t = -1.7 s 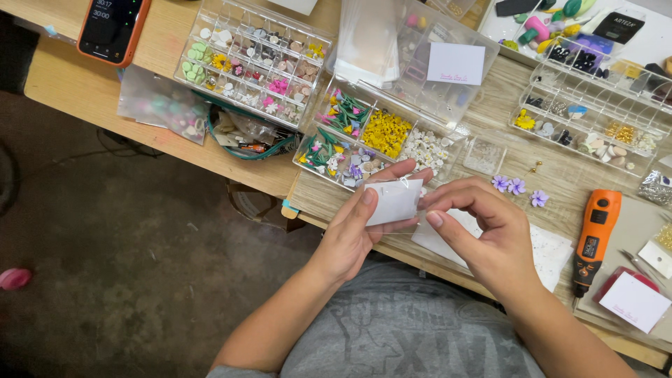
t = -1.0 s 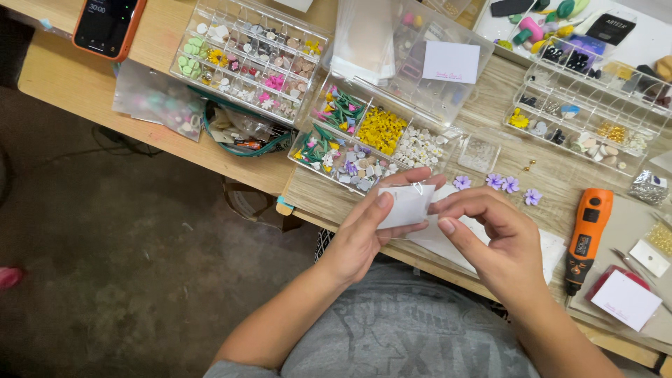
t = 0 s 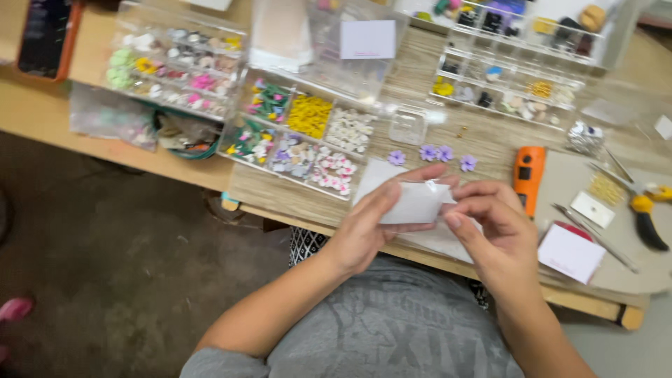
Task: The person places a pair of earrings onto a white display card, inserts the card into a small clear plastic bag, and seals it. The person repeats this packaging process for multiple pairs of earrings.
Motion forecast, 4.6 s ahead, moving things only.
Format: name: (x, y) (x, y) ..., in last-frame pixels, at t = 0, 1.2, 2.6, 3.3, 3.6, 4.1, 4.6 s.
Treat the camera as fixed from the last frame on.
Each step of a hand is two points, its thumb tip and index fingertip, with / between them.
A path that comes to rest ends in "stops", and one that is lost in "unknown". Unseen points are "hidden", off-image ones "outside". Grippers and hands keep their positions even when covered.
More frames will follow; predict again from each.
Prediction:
left hand: (400, 186)/(436, 171) (412, 194)/(434, 174) (400, 184)/(432, 171) (401, 186)/(431, 172) (401, 184)/(433, 170) (404, 185)/(437, 172) (412, 190)/(440, 177)
right hand: (450, 215)/(451, 212) (442, 204)/(445, 201) (444, 206)/(452, 208) (445, 204)/(455, 209) (448, 204)/(459, 210) (448, 204)/(459, 210) (451, 201)/(472, 214)

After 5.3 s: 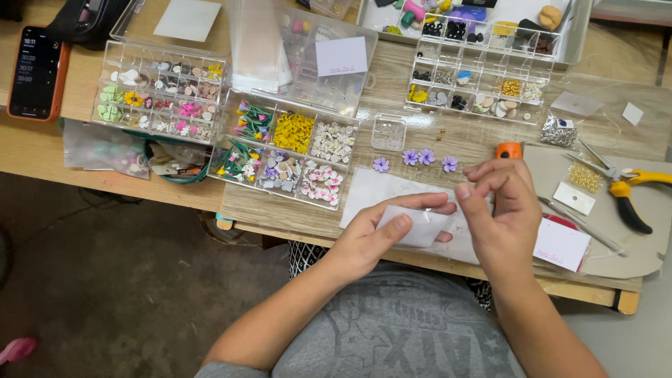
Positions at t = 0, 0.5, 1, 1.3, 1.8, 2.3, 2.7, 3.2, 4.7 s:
clear bag with carded earrings: (414, 226) (401, 208) (393, 200) (392, 198) (380, 200) (408, 200) (409, 212) (401, 205) (130, 248)
left hand: (414, 217)/(445, 198) (377, 187)/(416, 174) (369, 178)/(409, 164) (370, 177)/(407, 163) (357, 192)/(392, 159) (383, 194)/(384, 167) (385, 197)/(381, 190) (374, 189)/(371, 188) (104, 255)/(106, 250)
right hand: (461, 184)/(477, 201) (425, 206)/(449, 182) (412, 219)/(440, 182) (415, 218)/(436, 185) (388, 233)/(399, 195) (419, 188)/(409, 192) (436, 188)/(432, 183) (435, 168)/(436, 178) (145, 221)/(126, 213)

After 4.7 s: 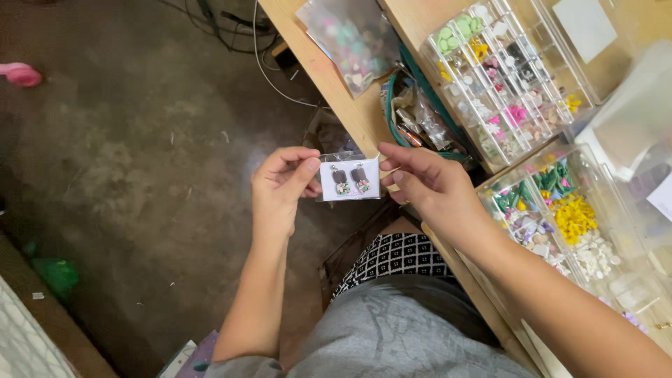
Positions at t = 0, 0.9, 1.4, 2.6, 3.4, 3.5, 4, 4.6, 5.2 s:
purple clay flower: (608, 303) (608, 303) (608, 303) (608, 303) (609, 312) (609, 312) (640, 356) outside outside
left hand: (316, 160)/(314, 152) (304, 149)/(308, 136) (471, 201)/(474, 190) (659, 347)/(660, 346) (613, 314)/(618, 310) (613, 313)/(615, 311) outside outside outside
right hand: (395, 176)/(381, 150) (410, 176)/(401, 138) (551, 245)/(548, 190) outside outside outside outside outside outside

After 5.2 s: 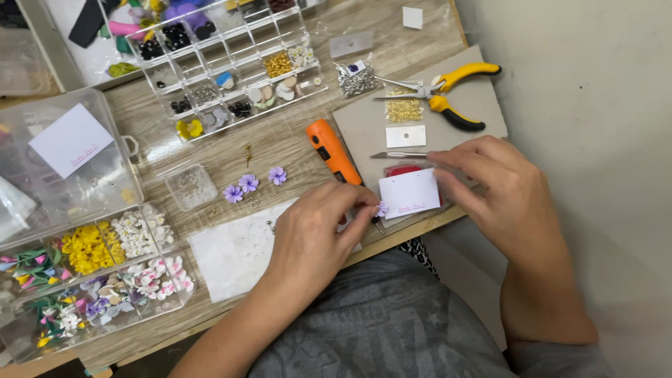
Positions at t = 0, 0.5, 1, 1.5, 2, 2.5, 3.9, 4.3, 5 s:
purple clay flower: (381, 210) (335, 214) (183, 261) (166, 274) (37, 240) (54, 226) (308, 221) (307, 225) (251, 232)
white display card with pink writing: (410, 193) (406, 192) (410, 187) (273, 229) (67, 180) (56, 141) (68, 138) stops
left hand: (372, 207)/(371, 206) (322, 214)/(322, 214) (161, 272)/(159, 273) (142, 289)/(141, 290) (0, 258)/outside (23, 232)/(28, 233) (292, 224)/(291, 224) (295, 232)/(293, 232) (236, 241)/(234, 241)
right hand: (441, 171)/(432, 156) (409, 212)/(412, 179) (423, 207)/(415, 158) (292, 248)/(273, 202) (101, 201)/(49, 145) (85, 159)/(34, 109) (422, 142)/(415, 136) (441, 147)/(438, 139) (337, 170)/(340, 140)

